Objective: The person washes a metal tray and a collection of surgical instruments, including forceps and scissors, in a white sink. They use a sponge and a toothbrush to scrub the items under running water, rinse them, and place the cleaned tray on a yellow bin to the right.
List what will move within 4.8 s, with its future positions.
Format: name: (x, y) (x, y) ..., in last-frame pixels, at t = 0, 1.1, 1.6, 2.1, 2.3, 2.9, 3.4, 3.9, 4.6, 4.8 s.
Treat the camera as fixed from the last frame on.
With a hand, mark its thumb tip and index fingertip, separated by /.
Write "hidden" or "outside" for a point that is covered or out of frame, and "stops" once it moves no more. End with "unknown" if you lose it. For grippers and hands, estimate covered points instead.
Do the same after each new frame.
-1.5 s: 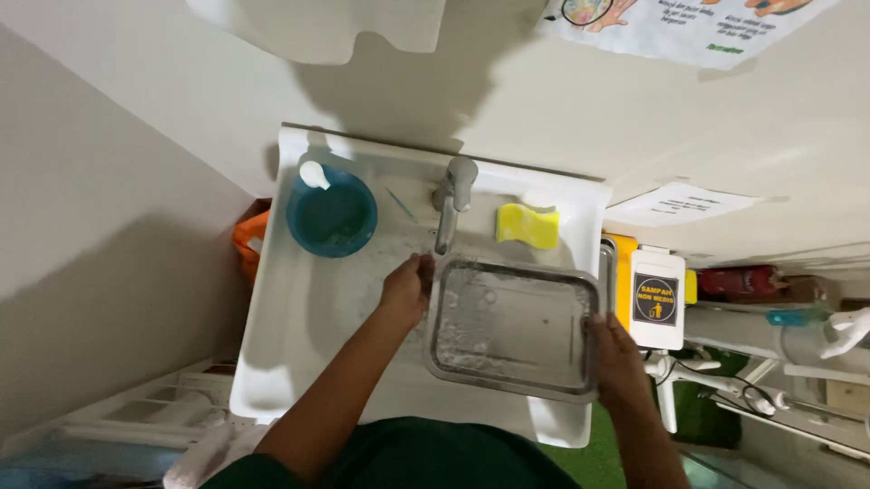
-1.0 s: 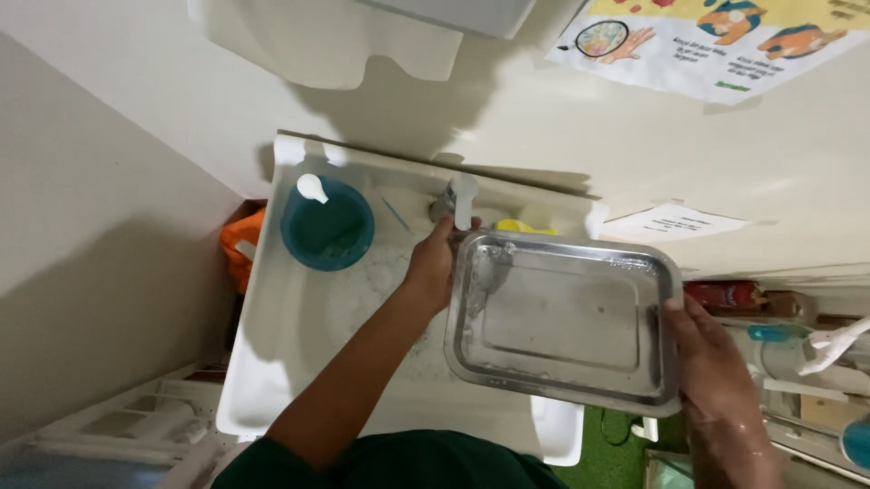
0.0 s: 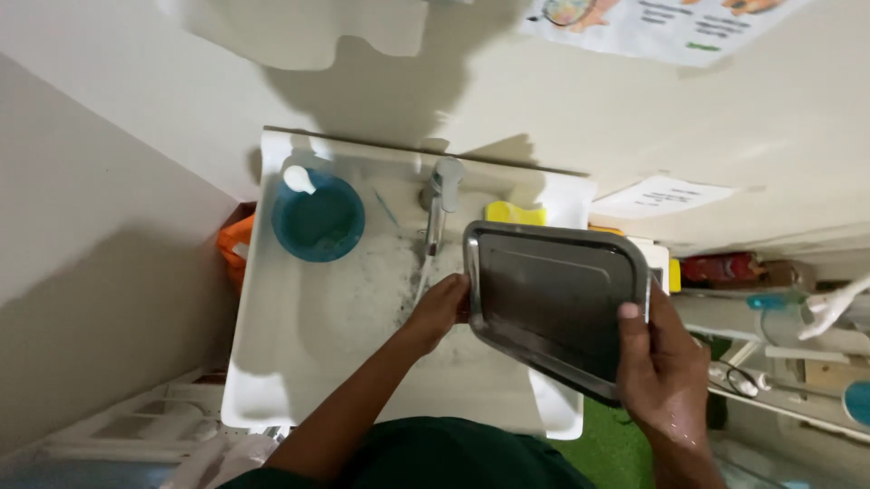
rectangular steel tray: (557, 307) (630, 283) (559, 294) (554, 300) (557, 294) (585, 279) stops
bunch of steel surgical instruments: hidden hidden hidden hidden hidden hidden (380, 285) (410, 317) (404, 313) (386, 313)
left hand: (464, 276)/(478, 289) (418, 310)/(418, 311) (407, 333)/(390, 334) (382, 308)/(394, 316) (364, 297)/(381, 303) (378, 336)/(375, 294) (366, 328)/(359, 278) (410, 302)/(389, 300) (423, 343)/(400, 315) (404, 323)/(371, 289)
right hand: (630, 310)/(642, 275) (669, 345)/(656, 339) (581, 333)/(574, 328) (573, 337)/(566, 332) (579, 336)/(575, 333) (459, 305)/(458, 294) (420, 323)/(429, 298) (408, 346)/(422, 328) (406, 303)/(400, 303) (396, 298)/(396, 306)

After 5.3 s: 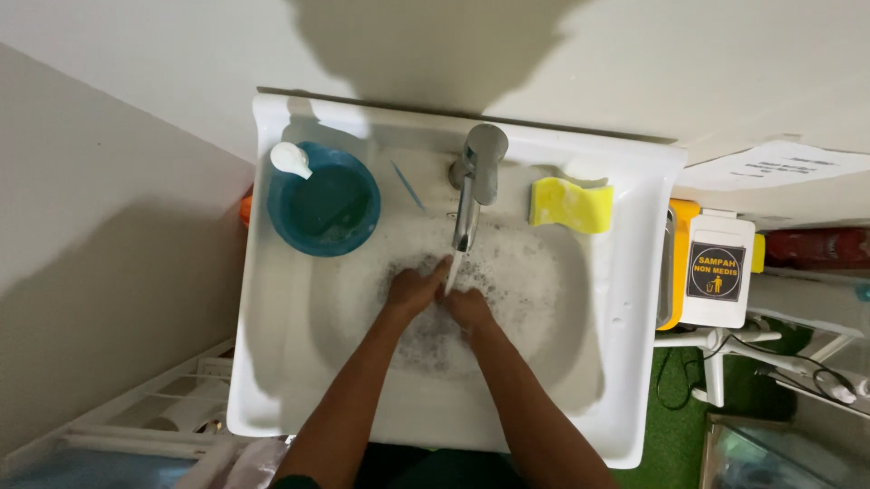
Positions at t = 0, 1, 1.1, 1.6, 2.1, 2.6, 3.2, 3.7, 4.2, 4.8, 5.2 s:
bunch of steel surgical instruments: (435, 302) (404, 297) (403, 296) (396, 291) (392, 302) (392, 306) (396, 302) (396, 300) (399, 302) (410, 301) (431, 298)
left hand: (445, 257)/(432, 300) (411, 281)/(414, 280) (407, 279)/(412, 276) (404, 271)/(401, 283) (398, 279)/(395, 291) (399, 285)/(389, 303) (404, 285)/(395, 300) (403, 290)/(398, 304) (408, 294)/(397, 305) (421, 292)/(417, 304) (443, 279)/(428, 303)
right hand: (438, 290)/(447, 310) (472, 300)/(465, 289) (468, 302)/(462, 292) (447, 312)/(440, 306) (442, 310)/(438, 306) (453, 299)/(452, 297) (445, 272)/(451, 280) (429, 299)/(431, 296) (435, 333)/(425, 312) (460, 337)/(449, 313) (467, 262)/(467, 251)

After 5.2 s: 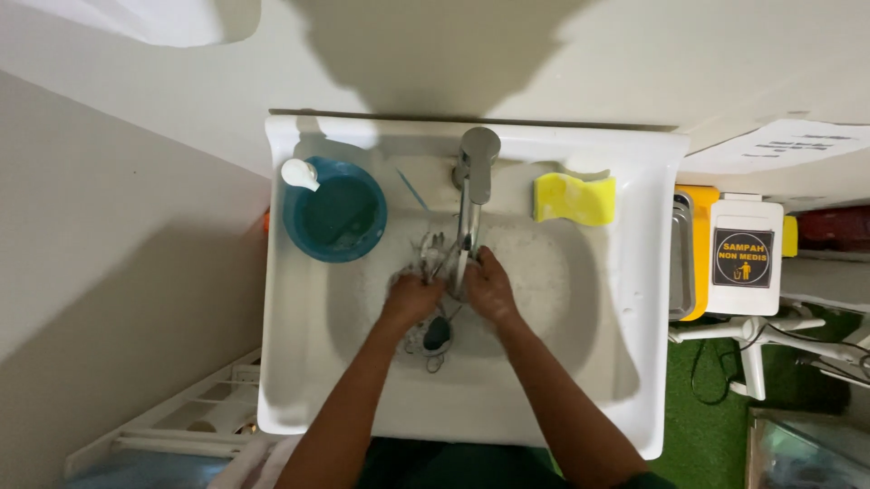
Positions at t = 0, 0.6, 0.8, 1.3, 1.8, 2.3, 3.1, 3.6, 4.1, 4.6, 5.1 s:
bunch of steel surgical instruments: (436, 302) (462, 283) (451, 290) (421, 302) (426, 295) (432, 312) (423, 319) (436, 301) hidden hidden hidden
left hand: (448, 283)/(435, 307) (473, 285)/(459, 271) (451, 290)/(449, 265) (427, 285)/(418, 281) (411, 294)/(402, 267) (417, 286)/(391, 269) (413, 338)/(406, 304) (425, 288)/(408, 301) (463, 262)/(460, 254) (438, 272)/(434, 239) (474, 268)/(471, 254)
right hand: (471, 265)/(471, 254) (493, 260)/(463, 264) (486, 257)/(458, 264) (427, 314)/(443, 291) (456, 289)/(457, 279) (466, 285)/(461, 283) (446, 328)/(482, 299) (458, 281)/(471, 272) (471, 231)/(451, 240) (461, 243)/(464, 240) (571, 237)/(579, 191)

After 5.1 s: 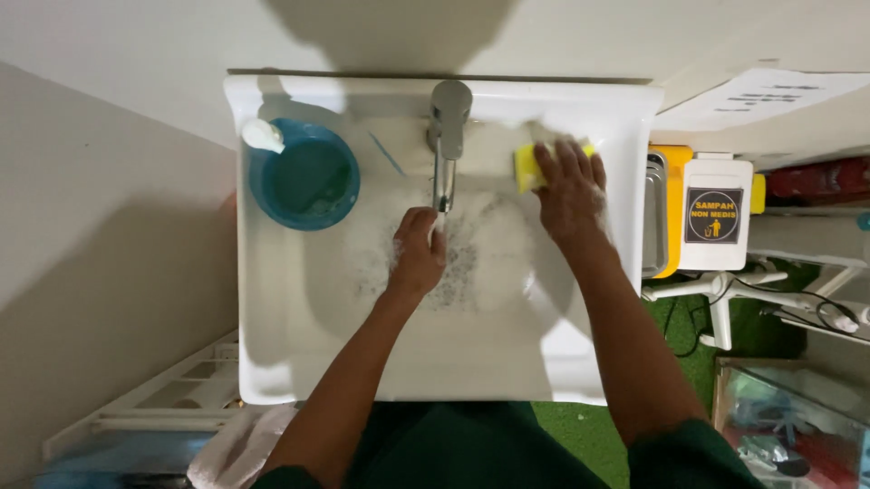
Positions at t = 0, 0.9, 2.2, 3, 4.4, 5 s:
yellow and green sponge: (551, 164) (423, 211) (313, 158) (438, 269) (500, 157) (500, 157)
blue bowl-shaped soap dispenser with white pump: (303, 175) (303, 175) (296, 167) (434, 268) (496, 151) (496, 151)
left hand: (440, 229)/(437, 215) (436, 221)/(427, 206) (337, 222)/(334, 197) (434, 329)/(396, 278) (398, 210)/(416, 215) (394, 197)/(419, 203)
right hand: (537, 194)/(542, 146) (446, 216)/(445, 206) (319, 167)/(350, 135) (475, 291)/(485, 241) (428, 197)/(415, 207) (396, 215)/(396, 206)

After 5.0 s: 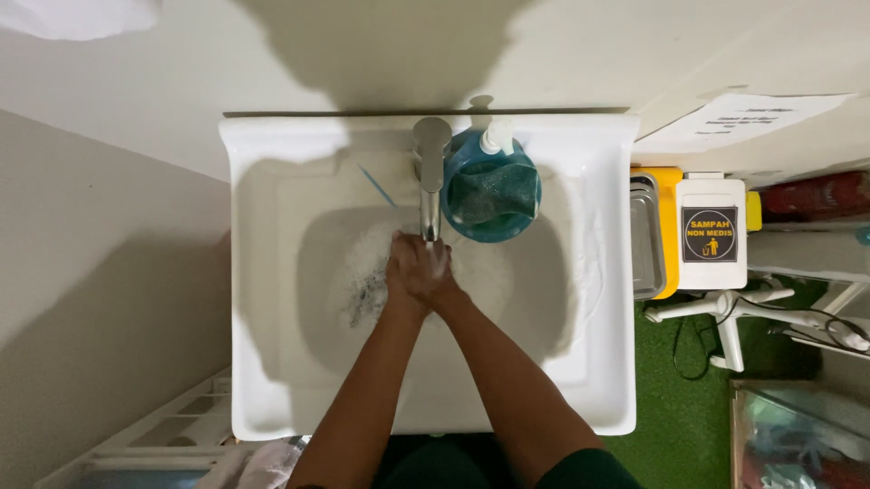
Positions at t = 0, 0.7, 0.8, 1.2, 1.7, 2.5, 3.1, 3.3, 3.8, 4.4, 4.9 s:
bunch of steel surgical instruments: (367, 296) (367, 296) (367, 296) (367, 296) (367, 296) (367, 296) (420, 276) (414, 270) (429, 275) (410, 281) (430, 284)
left hand: (399, 235)/(423, 239) (399, 246)/(425, 240) (406, 248)/(431, 245) (516, 267)/(535, 260) (541, 288)/(547, 287) (444, 258)/(463, 261) (405, 265)/(388, 245) (420, 296)/(382, 270) (428, 295)/(384, 270) (418, 297)/(395, 277) (436, 291)/(414, 262)
right hand: (402, 250)/(402, 240) (434, 245)/(426, 245) (438, 249)/(428, 250) (571, 263)/(541, 257) (566, 217)/(571, 168) (523, 249)/(548, 200) (445, 272)/(447, 244) (442, 285)/(445, 270) (497, 275)/(498, 259) (417, 257)/(418, 254) (448, 278)/(436, 255)

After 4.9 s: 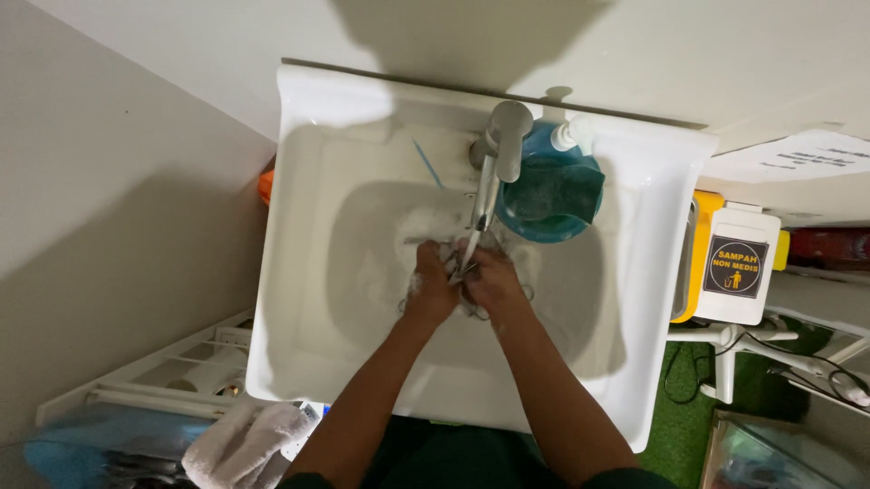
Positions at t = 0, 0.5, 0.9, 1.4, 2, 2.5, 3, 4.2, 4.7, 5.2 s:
bunch of steel surgical instruments: (455, 269) (442, 260) (434, 262) (463, 290) (442, 252) (447, 268) (450, 265) (468, 277) (461, 273) (476, 279)
thin light blue brush: (428, 163) (428, 163) (428, 163) (428, 163) (428, 163) (428, 163) (428, 163) (423, 144) (430, 144) (430, 144)
left hand: (459, 277)/(443, 244) (433, 268)/(424, 263) (427, 276)/(420, 255) (425, 216)/(452, 208) (443, 264)/(417, 235) (433, 259)/(416, 250) (450, 262)/(438, 236) (441, 165)/(441, 156) (437, 181)/(439, 166) (461, 256)/(464, 231)
right hand: (470, 266)/(460, 242) (476, 241)/(469, 253) (456, 232)/(442, 227) (479, 229)/(448, 222) (451, 269)/(466, 258) (455, 280)/(460, 226) (464, 225)/(451, 241) (466, 248)/(459, 252) (455, 262)/(456, 253) (476, 255)/(477, 255)

